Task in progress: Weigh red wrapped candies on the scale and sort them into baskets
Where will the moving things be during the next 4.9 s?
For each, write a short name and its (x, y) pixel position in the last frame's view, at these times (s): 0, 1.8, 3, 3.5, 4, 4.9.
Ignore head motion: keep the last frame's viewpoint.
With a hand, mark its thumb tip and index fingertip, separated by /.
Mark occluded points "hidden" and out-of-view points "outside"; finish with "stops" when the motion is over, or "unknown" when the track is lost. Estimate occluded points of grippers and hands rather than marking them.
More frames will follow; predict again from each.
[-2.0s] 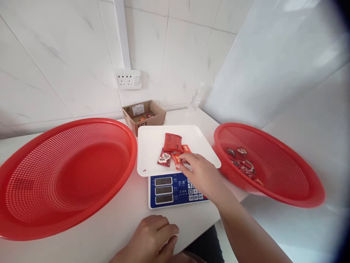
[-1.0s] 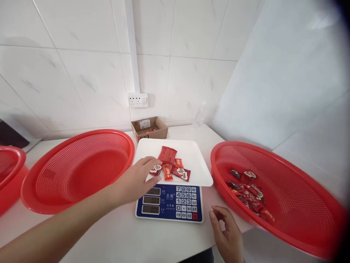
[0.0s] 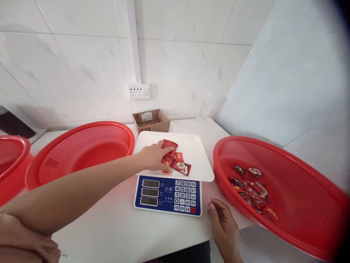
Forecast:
bunch of candies with large red packet: (168, 152) (102, 157) stops
handful of red and white candies: hidden hidden hidden hidden (248, 159) (178, 160)
right hand: (211, 204)/(209, 200) (181, 169)/(180, 157) (227, 161)/(227, 147) unknown

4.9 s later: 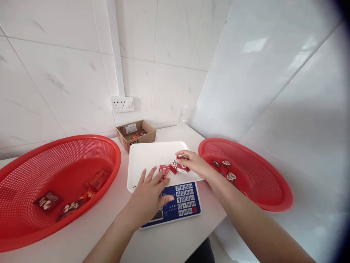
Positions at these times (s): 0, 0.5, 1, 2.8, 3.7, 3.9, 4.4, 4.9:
handful of red and white candies: (175, 167) (168, 170) (165, 165) (165, 169) stops
dark red wrapped candy: hidden hidden hidden (224, 167) (167, 154) (173, 149) (225, 184) (212, 183)
left hand: (173, 198)/(170, 180) (172, 194)/(167, 176) (168, 189)/(164, 173) (151, 182)/(154, 168) (152, 181)/(153, 168) (150, 180)/(151, 166) (128, 166)/(128, 161) (131, 169)/(132, 162)
right hand: (176, 160)/(174, 156) (170, 173)/(168, 168) (172, 159)/(169, 153) (227, 171)/(225, 168) (169, 159)/(158, 153) (171, 153)/(163, 145) (223, 176)/(223, 170) (212, 185)/(214, 165)

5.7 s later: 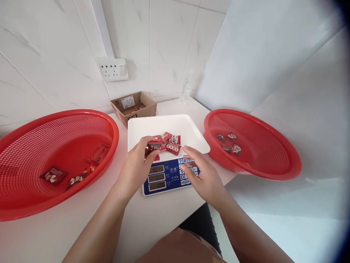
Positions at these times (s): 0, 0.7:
dark red wrapped candy: (154, 148) (165, 152)
left hand: (156, 150)/(155, 140) (161, 153)/(164, 146)
right hand: (184, 164)/(181, 148) (172, 162)/(169, 152)

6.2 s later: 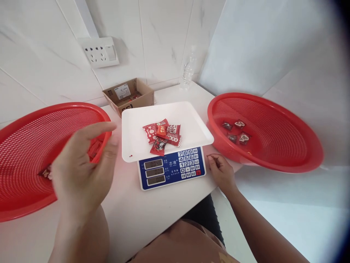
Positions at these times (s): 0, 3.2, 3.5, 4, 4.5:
red plastic mesh basket: (44, 157) (58, 154) (30, 160) stops
right hand: (209, 156)/(207, 158) (206, 162)/(203, 161) (206, 162)/(202, 161) stops

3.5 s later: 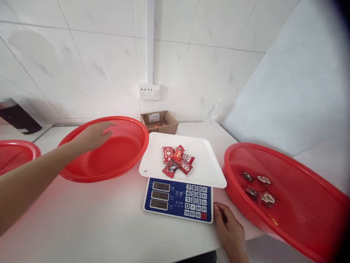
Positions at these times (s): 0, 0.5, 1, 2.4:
handful of red and white candies: (178, 159) (183, 160) (185, 160) (187, 161)
dark red wrapped candy: (171, 169) (172, 174) (171, 165) (123, 155)
left hand: (113, 131)/(116, 124) (192, 175)/(190, 151) (187, 160)/(184, 147) (196, 176)/(195, 153)

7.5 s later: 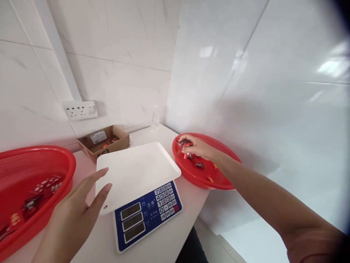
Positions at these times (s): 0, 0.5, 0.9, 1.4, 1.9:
handful of red patterned candies: (186, 147) (142, 164) (143, 167) (142, 169) (141, 173)
left hand: (109, 184)/(106, 171) (116, 189)/(117, 174) (124, 195)/(127, 178) (124, 196)/(126, 178) (123, 196)/(125, 177)
right hand: (183, 151)/(178, 144) (148, 175)/(137, 156) (153, 168)/(142, 153) (152, 166)/(144, 155) (149, 174)/(140, 167)

